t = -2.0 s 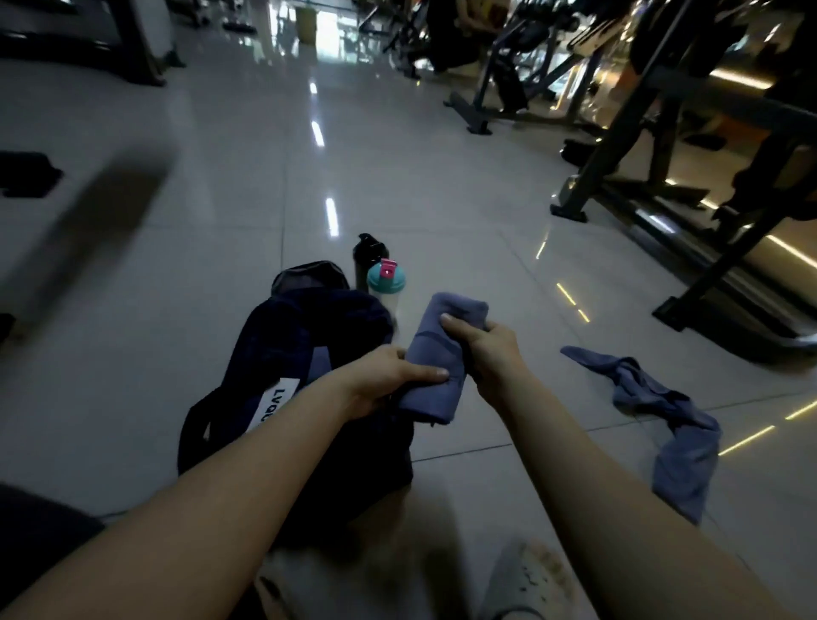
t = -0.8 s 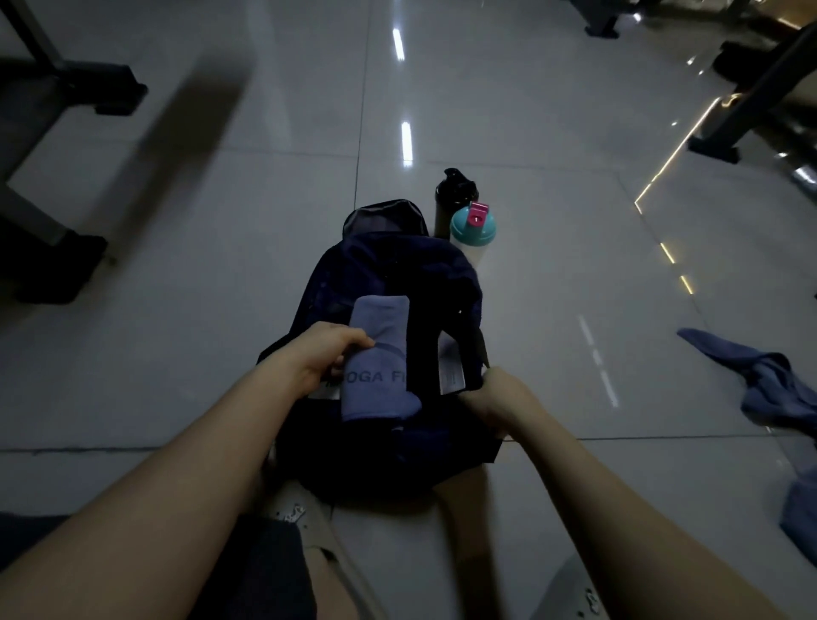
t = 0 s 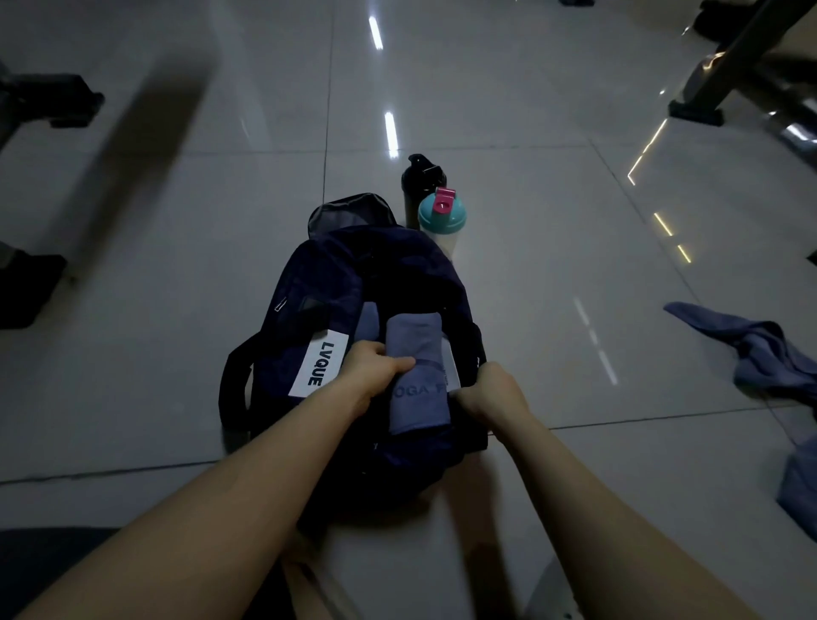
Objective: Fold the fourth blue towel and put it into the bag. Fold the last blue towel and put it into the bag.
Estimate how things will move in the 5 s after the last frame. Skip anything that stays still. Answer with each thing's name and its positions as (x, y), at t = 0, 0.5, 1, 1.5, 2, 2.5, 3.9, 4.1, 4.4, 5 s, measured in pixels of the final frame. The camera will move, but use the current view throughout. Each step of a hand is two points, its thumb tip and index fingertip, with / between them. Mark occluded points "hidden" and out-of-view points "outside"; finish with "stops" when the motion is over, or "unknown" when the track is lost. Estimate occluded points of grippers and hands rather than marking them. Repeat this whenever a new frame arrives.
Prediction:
folded blue towel: (416, 371) (410, 374) (413, 383) (410, 392) (408, 394) (415, 385) hidden hidden hidden hidden
blue yoga fitness towel: (774, 362) (774, 362) (774, 362) (774, 362) (774, 362) (774, 362) (774, 362) (774, 362) (767, 394) (775, 404)
navy duffel bag: (360, 358) (361, 360) (362, 358) (362, 357) (360, 362) (363, 364) (384, 316) stops
left hand: (413, 360)/(404, 361) (419, 419)/(422, 346) (416, 399)/(419, 331) (410, 425)/(413, 354) (409, 425)/(411, 361) (410, 400)/(414, 350) (679, 355)/(689, 317) (790, 425)/(790, 389) (799, 481)/(800, 453) outside
right hand: (453, 396)/(468, 392) (455, 396)/(471, 393) (461, 399)/(471, 392) (462, 403)/(470, 395) (457, 358)/(475, 360) (464, 363)/(488, 343) (775, 411)/(780, 412) outside outside outside

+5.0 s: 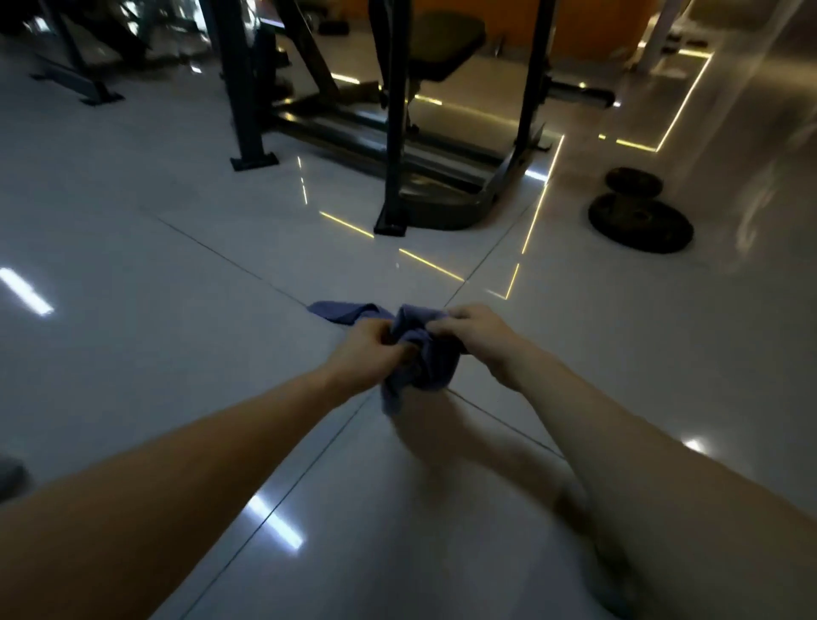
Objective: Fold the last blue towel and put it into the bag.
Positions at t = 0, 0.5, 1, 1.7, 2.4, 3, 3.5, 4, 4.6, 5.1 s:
blue yoga fitness towel: (415, 348) (379, 272) (359, 356) (360, 368) (342, 408) (281, 369) (308, 385) (316, 401) (276, 367) (254, 376)
left hand: (411, 349)/(404, 355) outside/(301, 11) (297, 272)/(282, 146) (62, 233)/(97, 223) (118, 230)/(127, 243) outside (192, 333)/(199, 324) (211, 367)/(206, 370) (70, 297)/(69, 321) (30, 300)/(22, 318)
right hand: (432, 333)/(443, 339) outside/(365, 29) (319, 59)/(290, 87) (374, 218)/(341, 227) (181, 335)/(205, 320) (283, 330)/(312, 336) (165, 274)/(214, 310) (178, 334)/(188, 336) (280, 354)/(263, 365) (269, 376)/(264, 347)

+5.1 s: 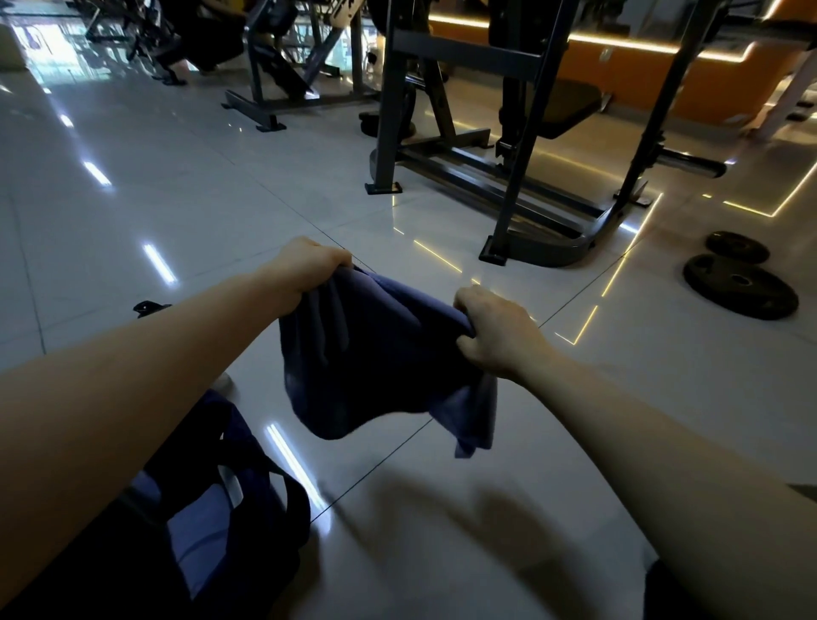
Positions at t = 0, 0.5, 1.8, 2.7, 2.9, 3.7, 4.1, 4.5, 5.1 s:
blue yoga fitness towel: (383, 352) (398, 353) (405, 367) (410, 381) (402, 375) (430, 380) (422, 366) (456, 350) (498, 346)
left hand: (352, 265)/(344, 273) (351, 277)/(346, 285) (334, 311)/(331, 319) (408, 290)/(408, 290) (417, 286)/(416, 285) (427, 288)/(433, 290) (434, 276)/(434, 280) (431, 337)/(436, 330) (483, 301)/(477, 300)
right hand: (462, 333)/(462, 314) (514, 343)/(506, 341) (498, 322)/(496, 345) (436, 304)/(442, 322) (435, 300)/(440, 313) (441, 283)/(441, 293) (442, 275)/(441, 285) (482, 240)/(478, 250) (522, 234)/(513, 239)

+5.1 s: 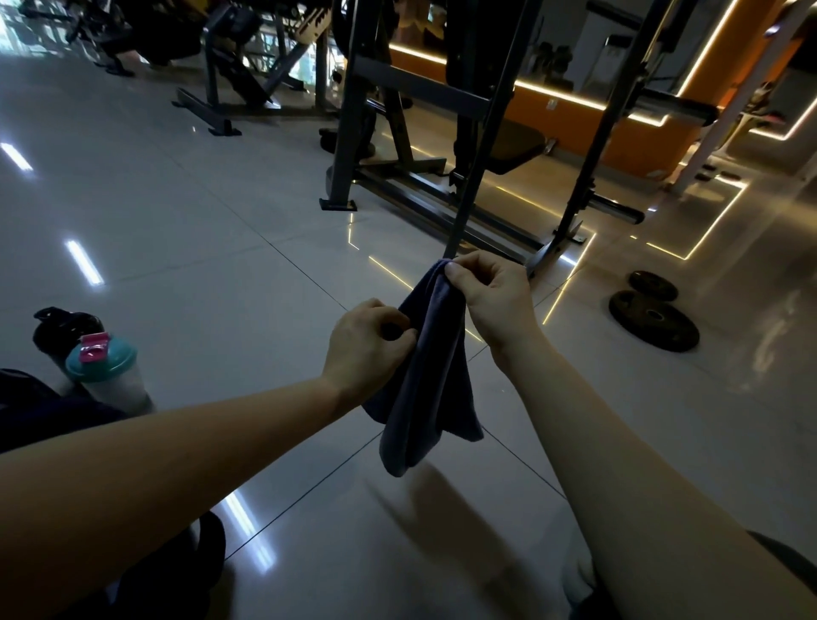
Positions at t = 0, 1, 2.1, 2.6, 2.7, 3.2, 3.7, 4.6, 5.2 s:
blue yoga fitness towel: (428, 373) (404, 380) (433, 360) (456, 416) (466, 418) (460, 399) (382, 385) (337, 375) (340, 385)
left hand: (416, 328)/(411, 327) (392, 344)/(391, 363) (389, 386)/(384, 383) (406, 400)/(410, 402) (420, 422)/(420, 423) (387, 369)/(386, 367) (338, 311)/(339, 297) (295, 302)/(290, 308) (303, 301)/(319, 301)
right hand: (453, 266)/(444, 270) (467, 277)/(457, 281) (474, 259)/(463, 261) (513, 286)/(518, 296) (515, 284)/(523, 293) (552, 291)/(521, 295) (372, 318)/(370, 302) (352, 298)/(350, 306) (357, 295)/(349, 302)

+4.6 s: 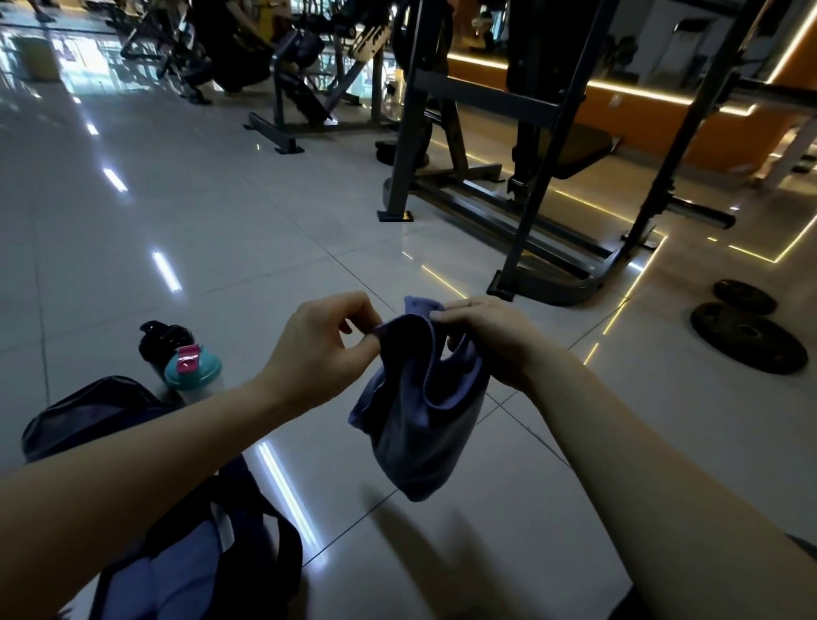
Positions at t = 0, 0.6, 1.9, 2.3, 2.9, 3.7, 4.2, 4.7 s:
blue yoga fitness towel: (421, 403) (424, 412) (435, 370) (433, 385) (416, 379) (414, 393) (420, 378) (426, 396)
left hand: (382, 329)/(376, 334) (390, 327)/(406, 328) (343, 298)/(332, 300) (358, 308)/(366, 301) (317, 303)/(316, 311) (307, 311)/(305, 312) (317, 316)/(315, 311) (316, 296)/(319, 308)
right hand: (433, 323)/(432, 331) (439, 320)/(430, 326) (560, 312)/(551, 323) (577, 316)/(567, 335) (522, 357)/(512, 347) (535, 329)/(523, 327) (551, 328)/(548, 328) (551, 329)/(544, 329)

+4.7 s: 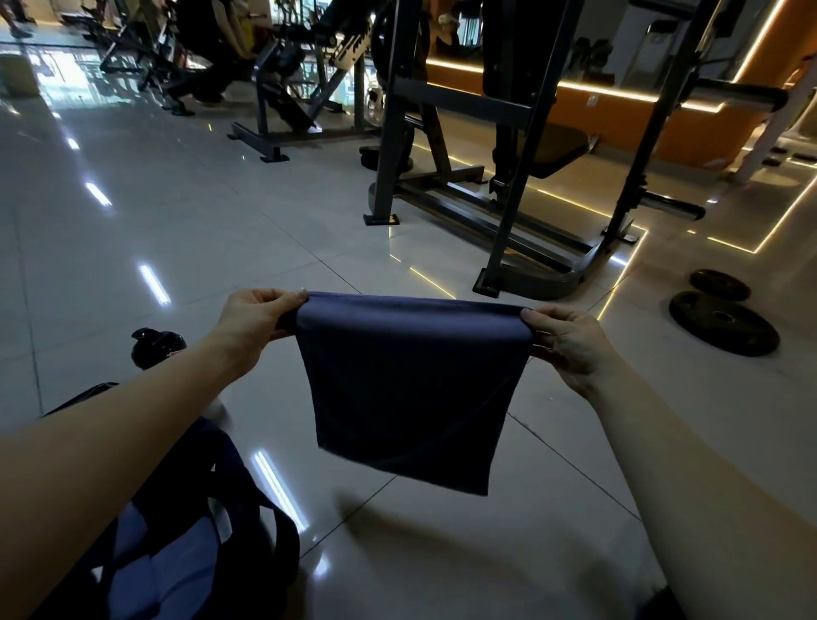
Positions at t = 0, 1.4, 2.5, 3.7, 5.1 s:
blue yoga fitness towel: (411, 384) (418, 542) (424, 488) (421, 523) (435, 524)
left hand: (303, 294)/(306, 305) (333, 424)/(337, 420) (360, 421)/(356, 419) (337, 551)/(337, 553) (417, 502)/(399, 467)
right hand: (525, 315)/(519, 316) (521, 443)/(518, 438) (507, 435)/(508, 432) (508, 580)/(513, 568) (441, 496)/(452, 468)

